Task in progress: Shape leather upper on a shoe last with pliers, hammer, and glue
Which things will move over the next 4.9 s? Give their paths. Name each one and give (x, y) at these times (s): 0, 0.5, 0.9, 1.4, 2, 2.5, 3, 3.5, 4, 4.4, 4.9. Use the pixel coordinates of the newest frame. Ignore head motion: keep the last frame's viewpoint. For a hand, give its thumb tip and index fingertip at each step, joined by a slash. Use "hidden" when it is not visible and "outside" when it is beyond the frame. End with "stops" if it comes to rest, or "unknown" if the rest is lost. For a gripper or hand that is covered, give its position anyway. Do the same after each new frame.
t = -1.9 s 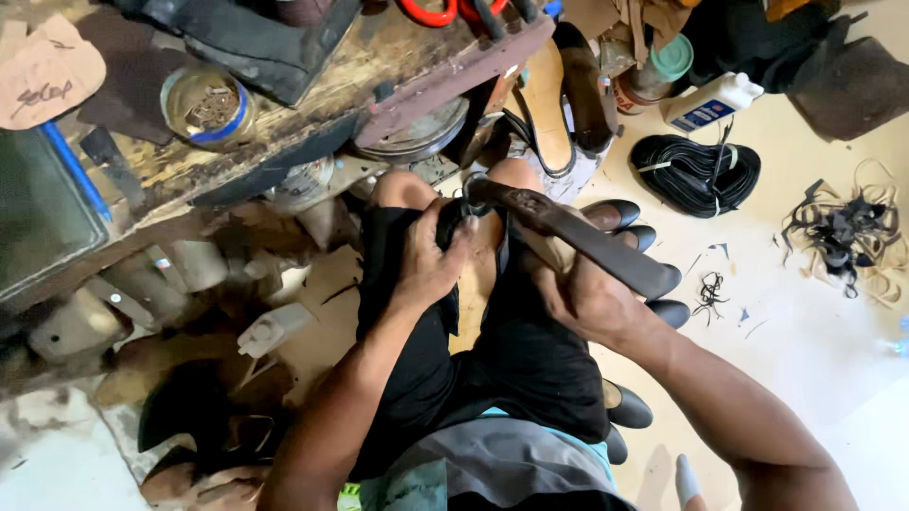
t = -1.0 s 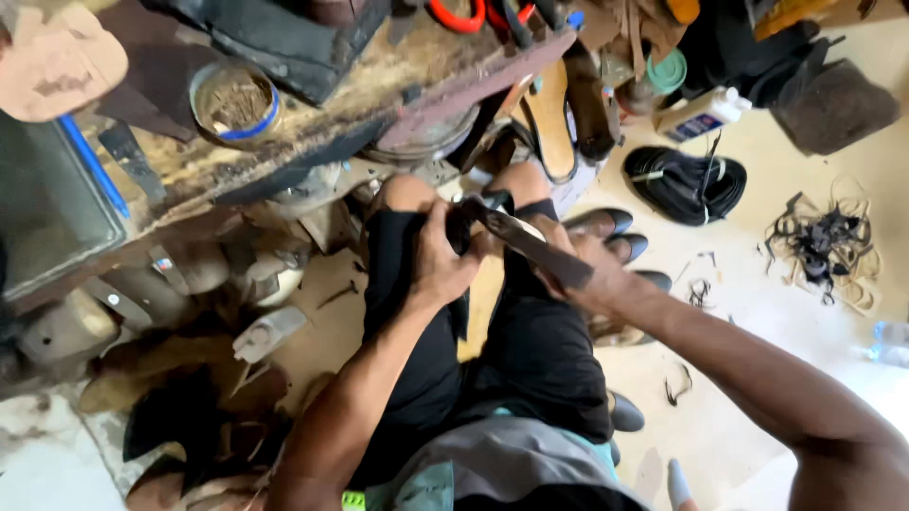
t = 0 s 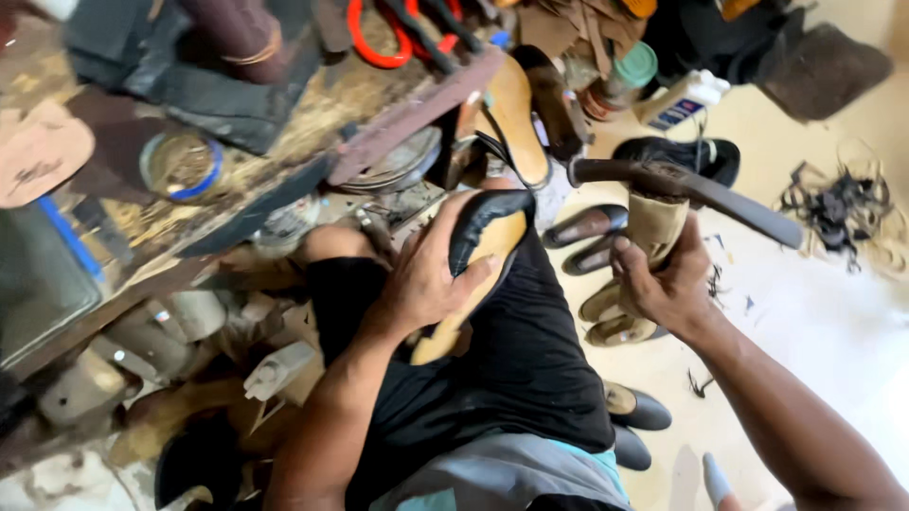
wooden-handled cobbler's hammer: (656, 213) (708, 299) (660, 241) (623, 271) (700, 275) (619, 303) (589, 283) (571, 386) (541, 393) (563, 320) (450, 239)
shoe last with black leather upper: (472, 275) (472, 287) (473, 286) (473, 280) (484, 283) (469, 295) (466, 285) (450, 308) (356, 395) (377, 410) (394, 401)
left hand: (499, 255)/(477, 187) (512, 271)/(483, 233) (510, 273)/(481, 229) (510, 270)/(482, 223) (518, 277)/(494, 210) (511, 278)/(475, 221) (507, 275)/(477, 224) (429, 346)/(378, 265) (333, 360)/(313, 293) (371, 380)/(363, 324) (395, 374)/(385, 336)
right hand: (619, 244)/(638, 220) (583, 295)/(591, 264) (594, 273)/(599, 250) (582, 287)/(589, 254) (609, 276)/(608, 263) (603, 298)/(599, 281) (587, 339)/(584, 333) (473, 437)/(495, 337) (527, 416)/(533, 387) (559, 366)/(553, 316) (484, 287)/(421, 206)

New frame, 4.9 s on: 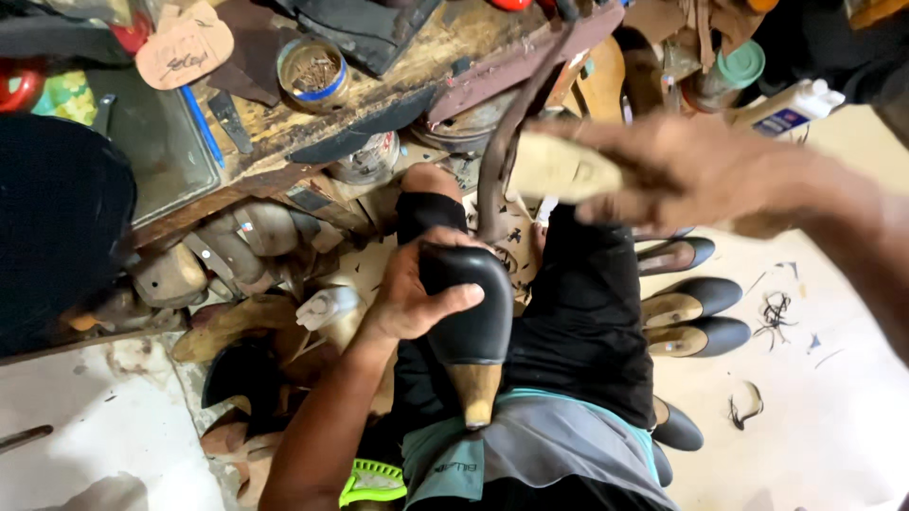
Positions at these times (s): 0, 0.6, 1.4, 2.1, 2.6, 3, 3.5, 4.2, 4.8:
wooden-handled cobbler's hammer: (561, 168) (587, 191) (552, 268) (571, 283) (566, 318) (616, 405) (610, 395) stops
shoe last with black leather upper: (470, 321) (466, 310) (454, 323) (451, 323) (446, 303) (464, 292) (464, 264) (503, 243) (485, 213)
left hand: (477, 295)/(471, 261) (468, 284)/(459, 248) (446, 279)/(436, 246) (435, 264)/(421, 238) (441, 254)/(428, 224) (448, 290)/(464, 250) (445, 265)/(442, 224) (444, 202)/(419, 168) (446, 205)/(423, 168)
right hand: (590, 216)/(538, 131) (584, 249)/(567, 165) (548, 289)/(552, 217) (545, 315)/(551, 253) (565, 352)/(546, 307) (612, 399)/(635, 388) (509, 373)/(532, 297) (585, 255)/(570, 256) (461, 183)/(464, 148)

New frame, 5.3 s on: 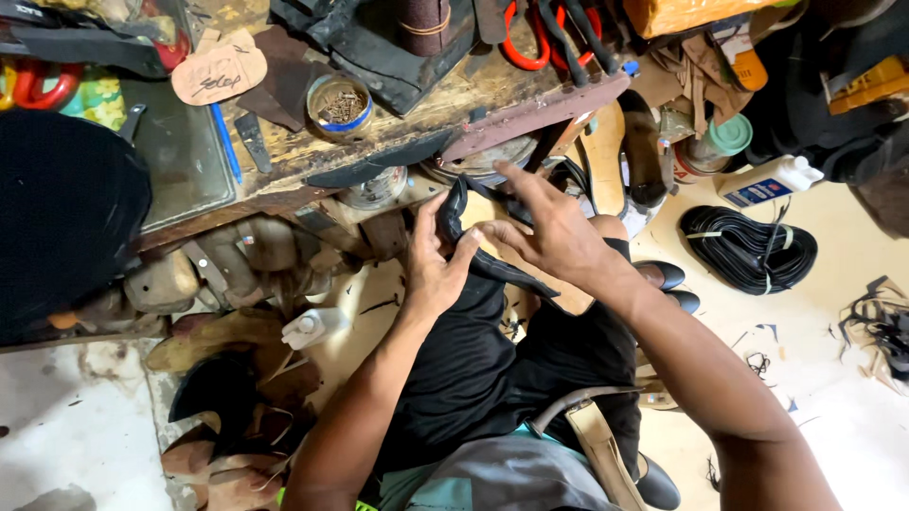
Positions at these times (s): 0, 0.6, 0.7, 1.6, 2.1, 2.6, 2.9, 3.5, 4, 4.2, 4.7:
shoe last with black leather upper: (511, 253) (521, 246) (521, 246) (487, 266) (496, 264) (509, 269) (516, 268) (515, 264) (493, 259) (493, 255) (493, 244)
left hand: (476, 228)/(446, 189) (490, 222)/(460, 180) (486, 224)/(460, 185) (443, 230)/(431, 241) (427, 221)/(418, 232) (428, 209)/(429, 216) (438, 207)/(444, 207) (442, 205)/(436, 213) (470, 225)/(439, 222) (453, 214)/(437, 221) (440, 214)/(434, 215)
right hand: (488, 223)/(495, 176) (505, 206)/(508, 169) (501, 212)/(504, 168) (472, 255)/(482, 200) (462, 244)/(472, 189) (445, 215)/(467, 206) (468, 205)/(482, 203) (475, 220)/(492, 199) (485, 225)/(489, 212) (488, 219)/(487, 214) (496, 210)/(501, 204)

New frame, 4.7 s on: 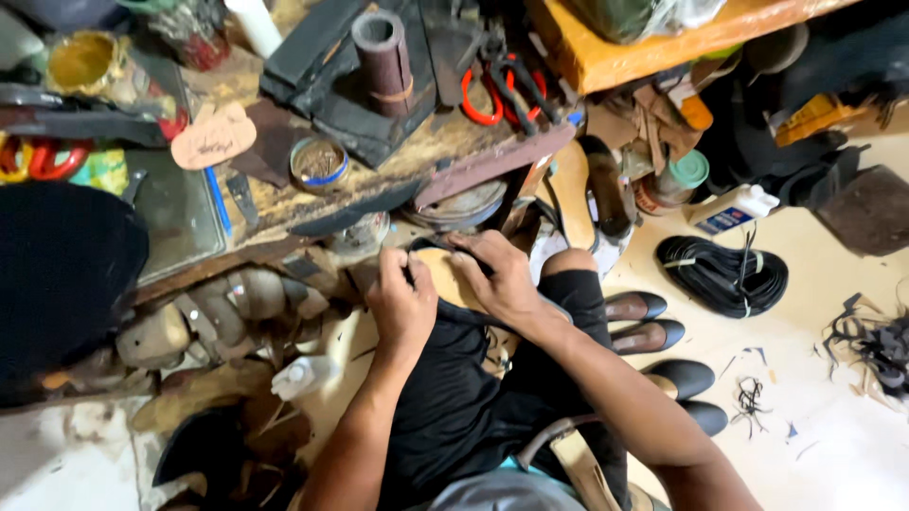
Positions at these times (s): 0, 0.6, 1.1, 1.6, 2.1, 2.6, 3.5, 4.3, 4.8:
shoe last with black leather upper: (462, 281) (482, 288) (507, 284) (555, 294) (543, 280) (521, 292) (509, 297) (519, 305) (519, 308)
dark metal lasting pliers: (514, 82) (491, 74) (546, 290) (585, 297) (574, 283) (551, 285) (546, 301) (547, 321) (546, 327)
left hand: (413, 257)/(407, 258) (458, 272)/(429, 236) (515, 269)/(486, 234) (566, 281)/(556, 257) (558, 276)/(543, 252) (504, 266)/(522, 237) (498, 291)/(510, 260) (506, 297)/(509, 258) (502, 297)/(503, 256)
right hand: (460, 250)/(465, 244) (490, 94)/(513, 82) (538, 295)/(554, 317) (614, 331)/(609, 313) (587, 316)/(581, 293) (580, 295)/(568, 255) (580, 301)/(563, 273) (576, 320)/(558, 289) (570, 329)/(556, 296)

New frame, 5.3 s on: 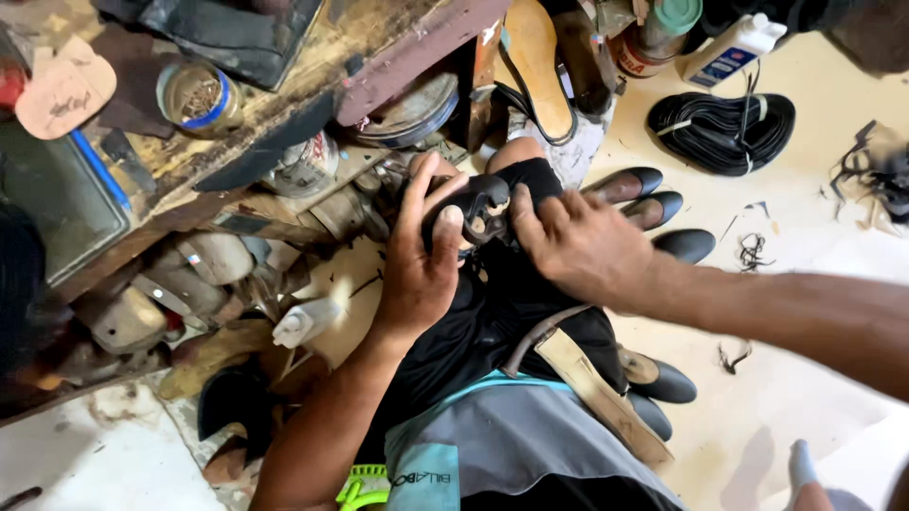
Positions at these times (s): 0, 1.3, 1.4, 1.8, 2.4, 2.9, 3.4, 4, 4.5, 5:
shoe last with black leather upper: (469, 210) (462, 199) (459, 201) (461, 204) (458, 200) (461, 196) (463, 199) (460, 203) (422, 220) (434, 250)
dark metal lasting pliers: (503, 227) (494, 230) (490, 232) (493, 237) (489, 231) (492, 226) (486, 230) (484, 237) (527, 284) (446, 112)
left hand: (450, 206)/(437, 148) (451, 214)/(437, 157) (447, 212)/(435, 156) (451, 218)/(437, 163) (445, 214)/(444, 167) (435, 205)/(438, 165) (434, 207)/(435, 174) (436, 207)/(434, 176) (394, 210)/(400, 179) (435, 264)/(442, 234)
right hand: (540, 222)/(516, 185) (527, 240)/(507, 210) (521, 233)/(502, 200) (522, 246)/(501, 211) (518, 236)/(496, 202) (517, 236)/(497, 207) (501, 245)/(491, 213) (498, 259)/(491, 233) (513, 280)/(522, 273) (444, 25)/outside

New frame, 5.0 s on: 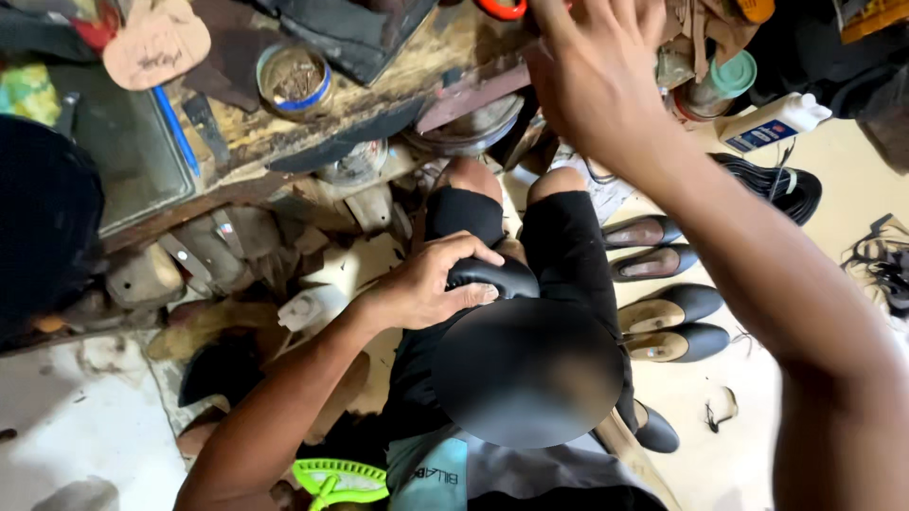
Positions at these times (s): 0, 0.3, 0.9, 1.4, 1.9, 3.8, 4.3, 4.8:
wooden-handled cobbler's hammer: (619, 437) (587, 403) (567, 305) (528, 258) (459, 273) (462, 275) (487, 262) (591, 401)
shoe last with black leather upper: (493, 277) (488, 279) (487, 287) (478, 287) (476, 297) (441, 271) (453, 266) (472, 247)
dark metal lasting pliers: (571, 162) (543, 61) stops
left hand: (494, 291)/(502, 263) (491, 295)/(504, 264) (486, 290)/(495, 259) (483, 288)/(494, 266) (475, 292)/(474, 263) (452, 265)/(425, 235) (454, 261)/(425, 228) (427, 240)/(411, 208)
right hand: (555, 72)/(541, 39) (596, 426)/(611, 417) (581, 345)/(591, 301) (574, 314)/(560, 267) (537, 298)/(536, 282) (500, 282)/(485, 271) (498, 302)/(510, 290) (617, 349)/(637, 343)

